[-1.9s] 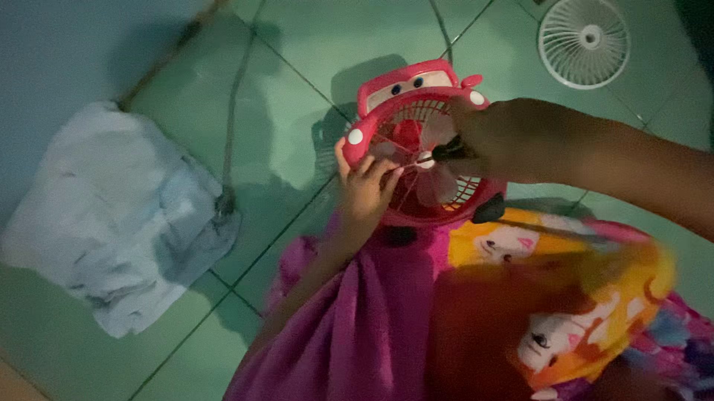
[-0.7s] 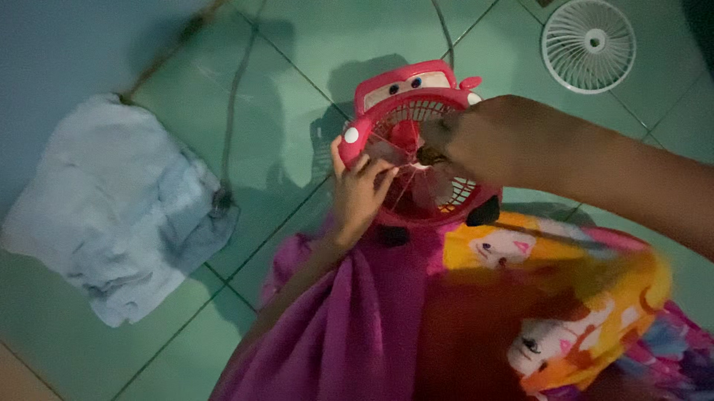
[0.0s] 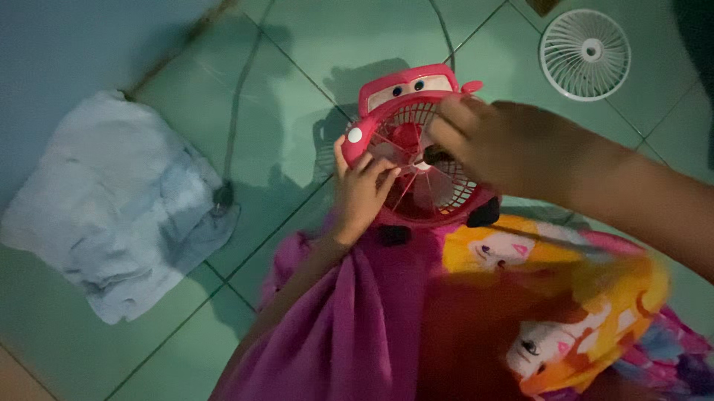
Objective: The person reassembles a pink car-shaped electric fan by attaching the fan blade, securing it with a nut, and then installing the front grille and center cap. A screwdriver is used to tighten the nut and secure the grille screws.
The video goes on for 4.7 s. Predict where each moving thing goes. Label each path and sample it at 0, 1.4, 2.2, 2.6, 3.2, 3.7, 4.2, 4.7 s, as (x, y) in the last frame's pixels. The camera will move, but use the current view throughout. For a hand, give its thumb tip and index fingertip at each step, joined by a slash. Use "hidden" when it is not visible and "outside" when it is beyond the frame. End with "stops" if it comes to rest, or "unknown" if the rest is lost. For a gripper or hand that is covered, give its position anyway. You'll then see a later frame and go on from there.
black and yellow screwdriver: (436, 154) (427, 172) (439, 158) (543, 97) (496, 168) (480, 158) stops
left hand: (397, 170)/(387, 168) (410, 175)/(401, 167) (410, 173)/(404, 166) (410, 175)/(404, 165) (408, 172)/(403, 166) (399, 183)/(402, 170) (391, 188)/(405, 174) (391, 189)/(403, 174)
right hand: (467, 171)/(442, 127) (425, 174)/(440, 155) (451, 162)/(460, 143) (542, 127)/(571, 107) (484, 171)/(508, 165) (550, 169)/(556, 154) (547, 160)/(546, 155) (554, 156)/(558, 150)

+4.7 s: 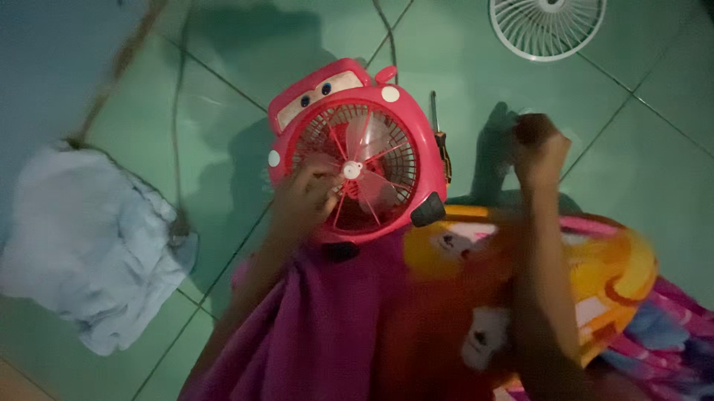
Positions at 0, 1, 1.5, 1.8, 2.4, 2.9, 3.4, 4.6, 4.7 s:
pink car-shaped fan: (354, 159) (354, 159) (354, 159) (360, 159) (308, 150) (313, 153) (327, 153) (357, 153) (357, 149)
left hand: (333, 194)/(339, 178) (335, 188)/(338, 173) (337, 189)/(337, 173) (324, 182)/(278, 156) (256, 167)/(240, 159) (263, 169)/(242, 161) (276, 168)/(256, 157) (322, 184)/(307, 162) (335, 191)/(336, 169)
right hand: (518, 128)/(522, 120) (371, 168)/(367, 154) (417, 145)/(426, 136) (471, 137)/(479, 143) (469, 168)/(466, 147) (458, 172)/(465, 158) (471, 161)/(477, 151) (370, 170)/(370, 161) (370, 171)/(368, 160)

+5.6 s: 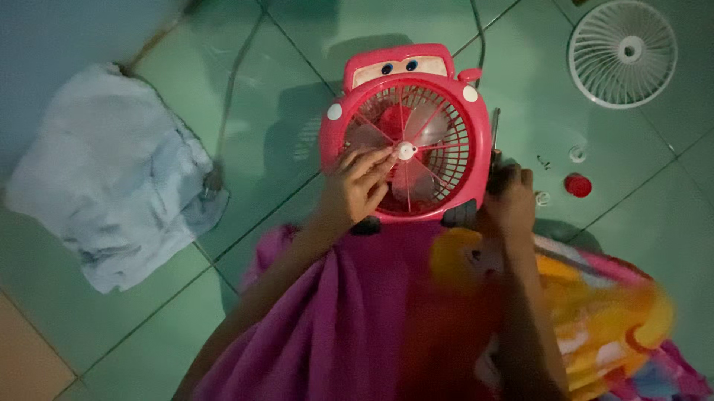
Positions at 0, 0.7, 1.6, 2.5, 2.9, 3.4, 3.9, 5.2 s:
black and yellow screwdriver: (495, 159) (597, 159) (519, 106) (473, 119) (466, 117) (448, 129) (461, 121) (452, 135)
left hand: (383, 182)/(392, 156) (387, 181)/(395, 155) (411, 168)/(405, 137) (408, 158)/(404, 145) (413, 165)/(403, 145) (409, 165)/(403, 138) (401, 166)/(400, 140) (402, 172)/(399, 148)
right hand: (483, 186)/(511, 169) (640, 152)/(614, 158) (475, 112)/(497, 109) (433, 119)/(459, 113) (413, 127)/(440, 87) (423, 135)/(437, 102) (490, 115)/(452, 94) (447, 133)/(457, 103)

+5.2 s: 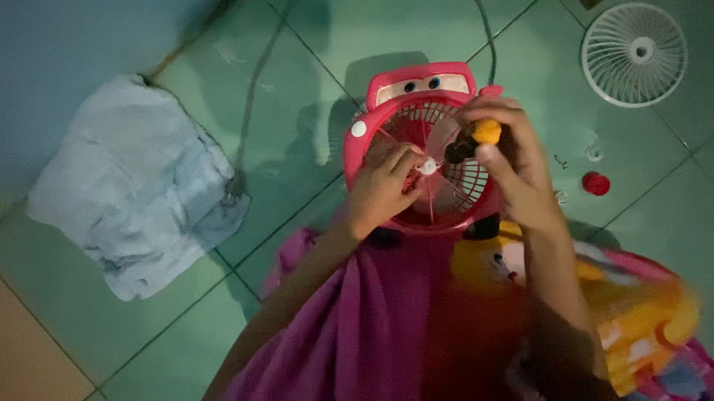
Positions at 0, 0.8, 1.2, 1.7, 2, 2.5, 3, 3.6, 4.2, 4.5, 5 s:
black and yellow screwdriver: (469, 143) (478, 142) (473, 144) (472, 163) (467, 154) (464, 168) (478, 154) (465, 157) (471, 159) (463, 154) (469, 165)
right hand: (477, 150)/(486, 119) (463, 134)/(505, 111) (475, 148)/(483, 117) (519, 152)/(481, 136) (464, 170)/(485, 142) (497, 192)/(483, 152) (477, 144)/(516, 150) (484, 178)/(484, 157) (511, 167)/(482, 145) (466, 159)/(488, 119) (491, 191)/(491, 157)

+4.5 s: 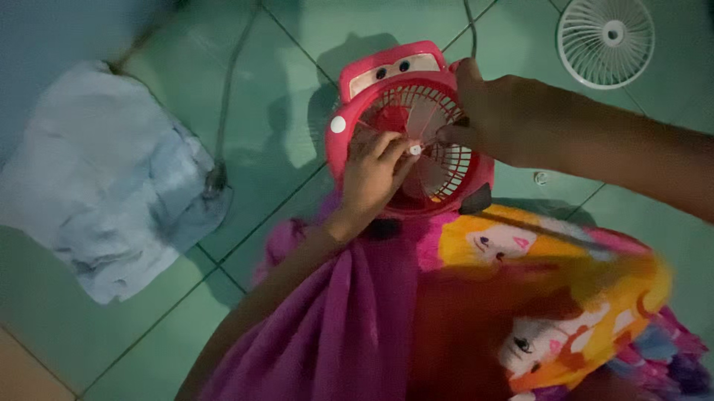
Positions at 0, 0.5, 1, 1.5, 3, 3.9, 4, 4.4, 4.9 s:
black and yellow screwdriver: (455, 133) (461, 143) (468, 140) (456, 128) (497, 162) (529, 127) (513, 122) (483, 117) (474, 122)
left hand: (417, 155)/(414, 140) (417, 155)/(413, 140) (415, 157)/(410, 140) (410, 158)/(406, 140) (417, 166)/(418, 153) (406, 163)/(411, 136) stops
right hand: (458, 137)/(478, 97) (484, 168)/(483, 135) (499, 153)/(506, 122) (476, 124)/(467, 117) (488, 164)/(505, 158) (541, 120)/(545, 125) (516, 110)/(528, 113) (470, 110)/(493, 109) (461, 113)/(482, 114)

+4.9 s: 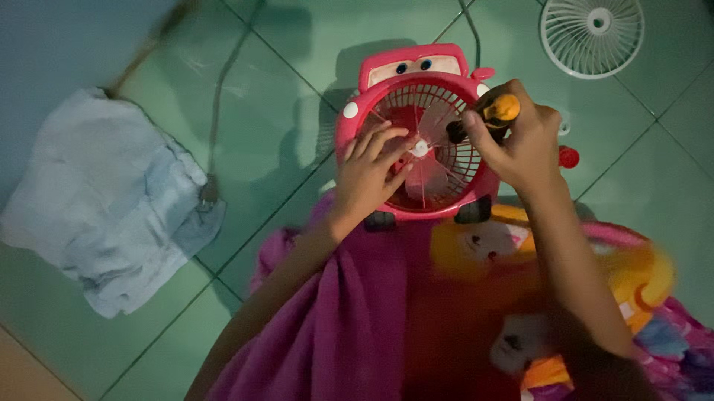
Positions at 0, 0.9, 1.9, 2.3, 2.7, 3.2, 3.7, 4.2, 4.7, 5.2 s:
black and yellow screwdriver: (479, 121) (461, 122) (548, 142) (564, 148) (587, 135) (571, 130) (524, 135) (521, 149) stops
round white fan grille: (592, 29) (592, 29) (592, 29) (592, 29) (592, 29) (592, 29) (592, 29) (592, 29) (612, 18) (588, 58)
left hand: (411, 165)/(415, 137) (411, 168)/(410, 146) (412, 170)/(409, 149) (413, 170)/(404, 154) (411, 170)/(415, 148) (409, 169)/(413, 144) (407, 170)/(416, 136) (409, 176)/(427, 151) (411, 179)/(433, 150) (408, 182)/(431, 155)
right hand: (465, 113)/(486, 113) (483, 131)/(459, 98) (448, 139)/(476, 115) (456, 154)/(473, 114) (489, 114)/(536, 115) (561, 123)/(547, 129) (501, 152)/(513, 142) (529, 128)/(550, 111) (554, 63)/(618, 6) (530, 103)/(591, 62)

